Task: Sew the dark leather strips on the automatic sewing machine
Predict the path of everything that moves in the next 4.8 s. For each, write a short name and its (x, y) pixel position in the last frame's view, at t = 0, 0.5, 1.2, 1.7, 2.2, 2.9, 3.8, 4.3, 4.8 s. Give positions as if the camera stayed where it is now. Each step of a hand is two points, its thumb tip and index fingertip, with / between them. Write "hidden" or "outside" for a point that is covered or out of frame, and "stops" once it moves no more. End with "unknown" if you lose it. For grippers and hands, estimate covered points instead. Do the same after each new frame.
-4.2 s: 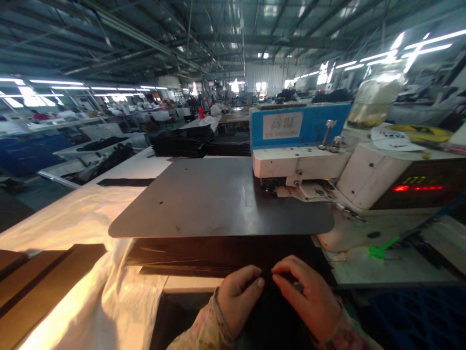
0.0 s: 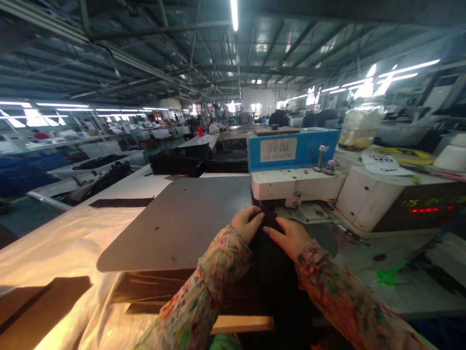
dark leather strip: (277, 277) (277, 280) (270, 276) (281, 273) (281, 268) (280, 267) (278, 261) (276, 256) (275, 251)
left hand: (264, 215)/(266, 214) (263, 215)/(264, 219) (260, 217)/(263, 221) (263, 223)/(265, 219) (264, 223)/(265, 217) (269, 224)/(267, 218) stops
right hand: (268, 227)/(269, 230) (270, 228)/(270, 222) (272, 234)/(262, 220) (272, 221)/(265, 219) (270, 215)/(265, 212) stops

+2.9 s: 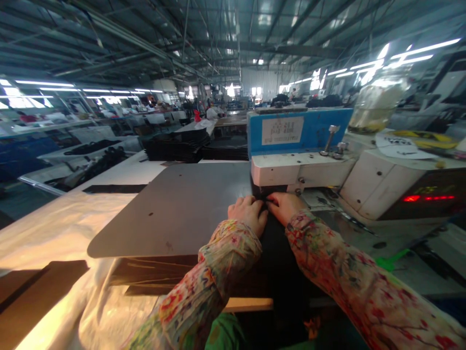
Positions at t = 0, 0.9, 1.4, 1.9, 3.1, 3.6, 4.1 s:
dark leather strip: (279, 255) (276, 249) (275, 244) (274, 239) (271, 226) (267, 212) (252, 193)

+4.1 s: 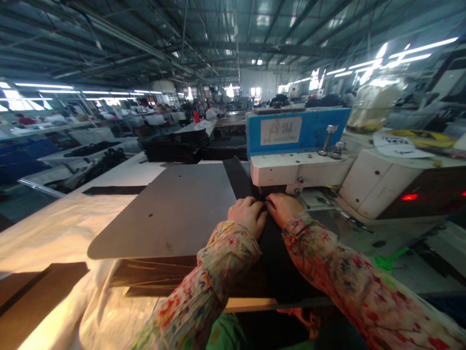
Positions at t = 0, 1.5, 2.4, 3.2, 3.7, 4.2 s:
dark leather strip: (251, 193) (242, 182) (237, 176) (228, 172) hidden hidden
left hand: (266, 213)/(266, 207) (267, 213)/(265, 208) (256, 206)/(259, 200) (237, 186)/(239, 184) unknown
right hand: (268, 203)/(266, 202) (267, 203)/(266, 202) (267, 201)/(269, 204) (272, 215)/(265, 210) (274, 217)/(267, 216) (314, 269)/(297, 265)

